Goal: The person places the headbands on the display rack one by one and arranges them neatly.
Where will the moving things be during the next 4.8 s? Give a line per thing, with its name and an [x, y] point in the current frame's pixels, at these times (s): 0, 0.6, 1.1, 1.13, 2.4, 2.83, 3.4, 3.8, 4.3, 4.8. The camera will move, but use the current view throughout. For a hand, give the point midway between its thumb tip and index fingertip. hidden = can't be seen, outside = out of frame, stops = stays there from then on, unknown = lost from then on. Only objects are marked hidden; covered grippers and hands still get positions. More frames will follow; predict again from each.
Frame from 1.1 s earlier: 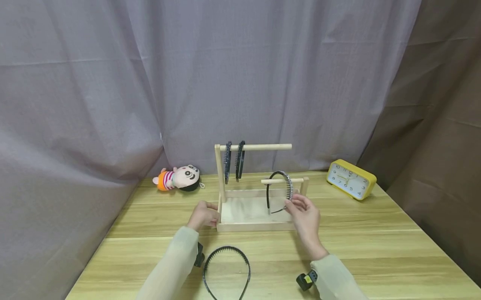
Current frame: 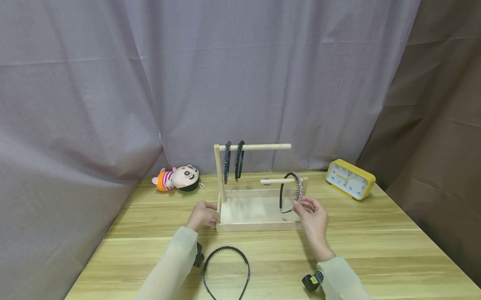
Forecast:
right hand: [304, 200] [306, 201] [308, 206] [307, 207] [265, 252] [252, 258] [250, 260] [250, 261] [252, 264] [255, 257]

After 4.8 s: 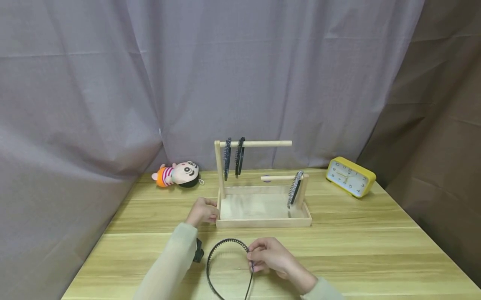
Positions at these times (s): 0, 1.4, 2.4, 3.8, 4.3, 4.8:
black toothed headband: [229, 268] [248, 221] [254, 203] [268, 194] [273, 193] hidden
right hand: [255, 253] [273, 217] [276, 205] [287, 197] [288, 196] unknown

